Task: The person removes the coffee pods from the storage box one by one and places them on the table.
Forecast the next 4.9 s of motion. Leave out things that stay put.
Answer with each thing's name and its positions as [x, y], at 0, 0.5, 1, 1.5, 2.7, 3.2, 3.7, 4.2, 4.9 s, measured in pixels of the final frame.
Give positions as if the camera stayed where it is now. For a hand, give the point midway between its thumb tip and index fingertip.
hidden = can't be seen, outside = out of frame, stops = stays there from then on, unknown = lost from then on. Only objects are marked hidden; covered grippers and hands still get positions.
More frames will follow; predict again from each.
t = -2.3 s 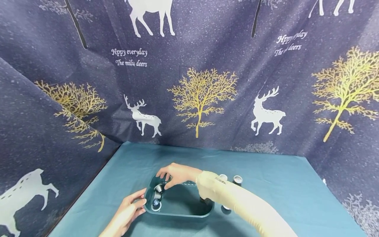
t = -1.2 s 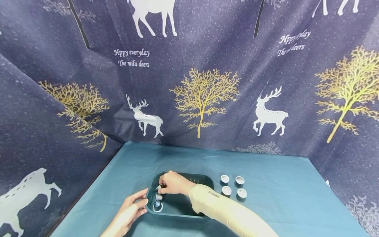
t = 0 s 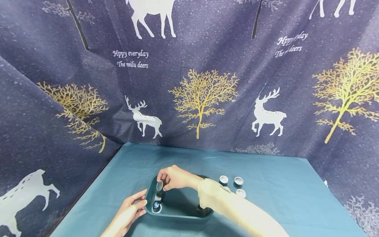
coffee pod: [160, 186] [166, 181] [175, 178] [184, 177] [208, 182] [223, 185] [236, 192] [242, 196] [245, 204]
right hand: [160, 187] [165, 184] [173, 181] [182, 179] [207, 184] [222, 187] [235, 194] [241, 199] [244, 207]

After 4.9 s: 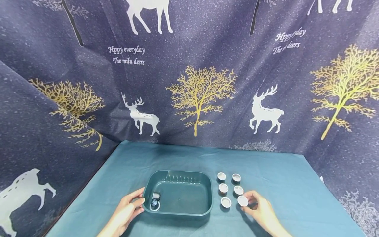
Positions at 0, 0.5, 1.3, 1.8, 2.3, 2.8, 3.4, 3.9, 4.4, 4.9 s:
right hand: [242, 204] [242, 207] [241, 207] [241, 204] [243, 196] [237, 188] [222, 182] [207, 182] [189, 187] [173, 185]

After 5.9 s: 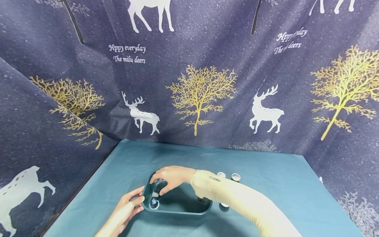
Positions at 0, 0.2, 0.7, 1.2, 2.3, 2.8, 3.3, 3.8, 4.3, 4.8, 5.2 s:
coffee pod: [155, 194] [155, 194] [155, 194] [156, 195] [171, 179] [182, 174] [193, 178] [208, 185] [220, 196] [226, 208] [227, 216]
right hand: [154, 190] [153, 194] [153, 198] [156, 198] [171, 181] [181, 178] [192, 181] [207, 190] [219, 200] [225, 213] [226, 221]

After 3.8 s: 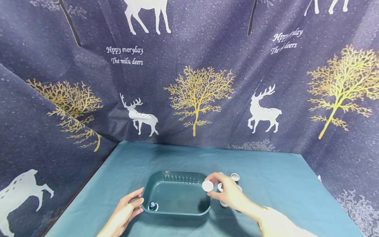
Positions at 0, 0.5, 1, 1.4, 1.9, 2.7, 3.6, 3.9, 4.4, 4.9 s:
coffee pod: [207, 186] [219, 196] [225, 208] [226, 216] [228, 219] stops
right hand: [206, 190] [218, 200] [224, 212] [225, 221] [227, 224] [227, 223] [223, 215] [219, 209] [206, 194] [189, 185]

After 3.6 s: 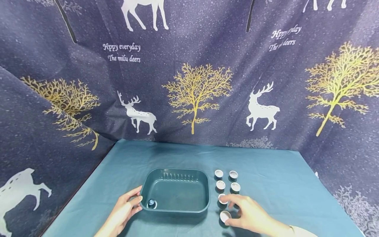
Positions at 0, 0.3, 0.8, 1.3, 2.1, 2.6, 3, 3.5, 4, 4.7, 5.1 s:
blue coffee pod: [152, 203] [152, 203] [152, 203] [152, 203] [152, 203] [152, 203] [152, 203] [152, 203] [154, 198] [158, 182] [161, 177]
right hand: [221, 212] [218, 206] [204, 192] [187, 183] [158, 186] [151, 199] [149, 206] [151, 209] [152, 200] [156, 184] [157, 178]

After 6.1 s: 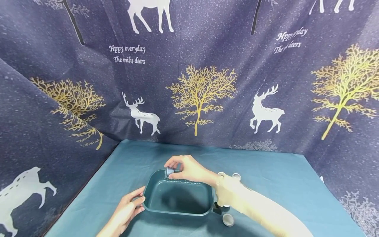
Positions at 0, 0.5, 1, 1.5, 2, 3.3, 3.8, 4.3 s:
blue coffee pod: [169, 172] [173, 175] [180, 176] [192, 180] [199, 185] [228, 202] [241, 208] [246, 215]
right hand: [166, 173] [171, 176] [179, 178] [191, 183] [198, 187] [227, 204] [239, 210] [244, 217]

